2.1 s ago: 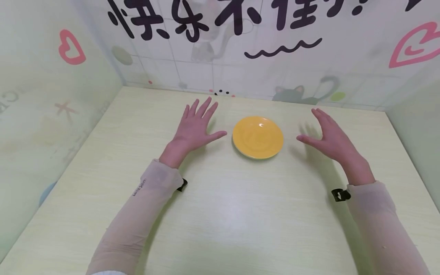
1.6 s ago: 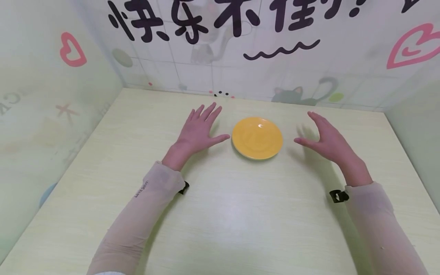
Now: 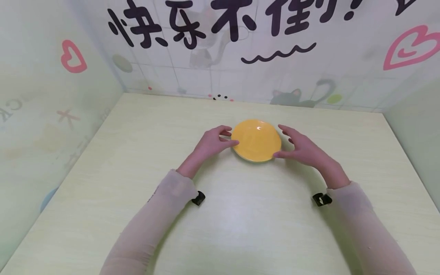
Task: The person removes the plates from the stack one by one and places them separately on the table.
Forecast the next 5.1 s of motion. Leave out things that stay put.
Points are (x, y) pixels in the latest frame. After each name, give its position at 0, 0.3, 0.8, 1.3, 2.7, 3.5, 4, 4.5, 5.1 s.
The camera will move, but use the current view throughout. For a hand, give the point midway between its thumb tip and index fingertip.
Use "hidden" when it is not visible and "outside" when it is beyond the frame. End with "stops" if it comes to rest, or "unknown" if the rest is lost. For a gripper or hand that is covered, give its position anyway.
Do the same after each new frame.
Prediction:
yellow plate: (256, 141) (256, 140) (256, 141) (256, 140) (253, 140) (250, 143) (249, 143) (246, 142) (242, 140)
left hand: (229, 136) (230, 137) (230, 138) (230, 138) (226, 139) (223, 139) (222, 139) (219, 138) (216, 137)

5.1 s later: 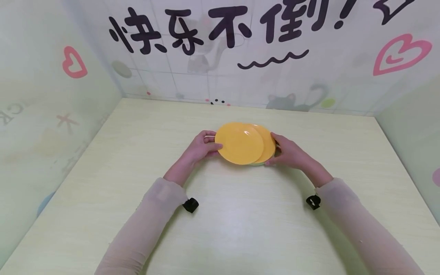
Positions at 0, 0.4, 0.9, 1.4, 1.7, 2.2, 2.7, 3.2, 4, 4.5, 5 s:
yellow plate: (239, 143) (237, 142) (236, 140) (234, 138) (233, 137) (231, 135) (229, 132) (227, 129) (222, 125) (220, 119) (216, 116)
left hand: (213, 139) (212, 139) (210, 137) (208, 136) (207, 135) (206, 134) (204, 132) (201, 129) (197, 125) (196, 123) (194, 121)

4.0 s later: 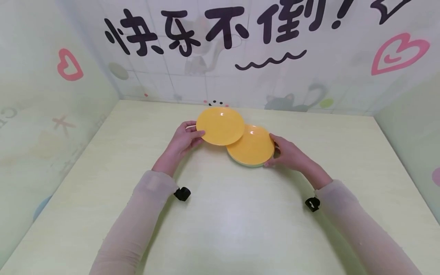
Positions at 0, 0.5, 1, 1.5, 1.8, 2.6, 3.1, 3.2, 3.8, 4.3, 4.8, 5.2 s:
yellow plate: (220, 126) (218, 121) (214, 117) (212, 117) (213, 117) (216, 118) (218, 119) stops

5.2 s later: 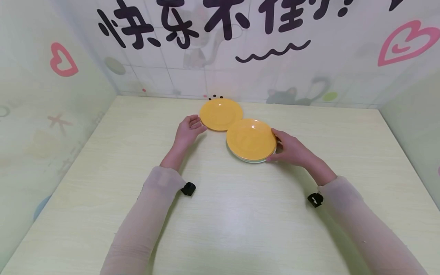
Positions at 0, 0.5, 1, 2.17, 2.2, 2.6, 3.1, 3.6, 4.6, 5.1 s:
left hand: (196, 121) (196, 121) (198, 121) (205, 124) (205, 124) (208, 127) (214, 130) (221, 133) (224, 135) (224, 135)

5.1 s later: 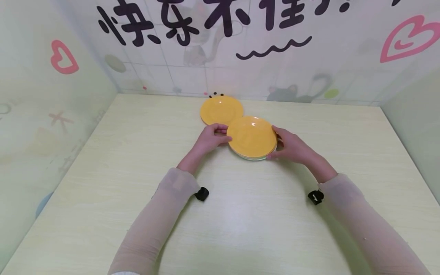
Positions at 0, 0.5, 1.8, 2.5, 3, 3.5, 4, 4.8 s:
yellow plate: (252, 137) (251, 136) (247, 135) (245, 133) (242, 131) (240, 130) (238, 128) (234, 126)
left hand: (224, 133) (223, 133) (220, 129) (218, 128) (215, 127) (213, 126) (210, 125) (207, 124)

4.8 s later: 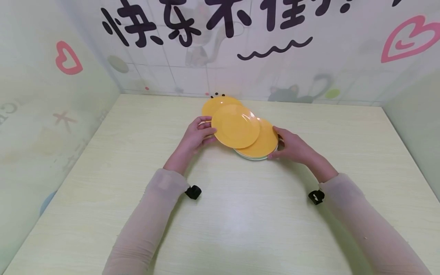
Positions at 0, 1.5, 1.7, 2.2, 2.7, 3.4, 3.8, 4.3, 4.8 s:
yellow plate: (235, 126) (226, 121) (224, 120) (221, 119) (216, 118) (211, 117) (209, 116) (206, 114) (201, 110)
left hand: (209, 124) (199, 122) (197, 121) (194, 120) (190, 118) (185, 119) (183, 119) (181, 118) (177, 115)

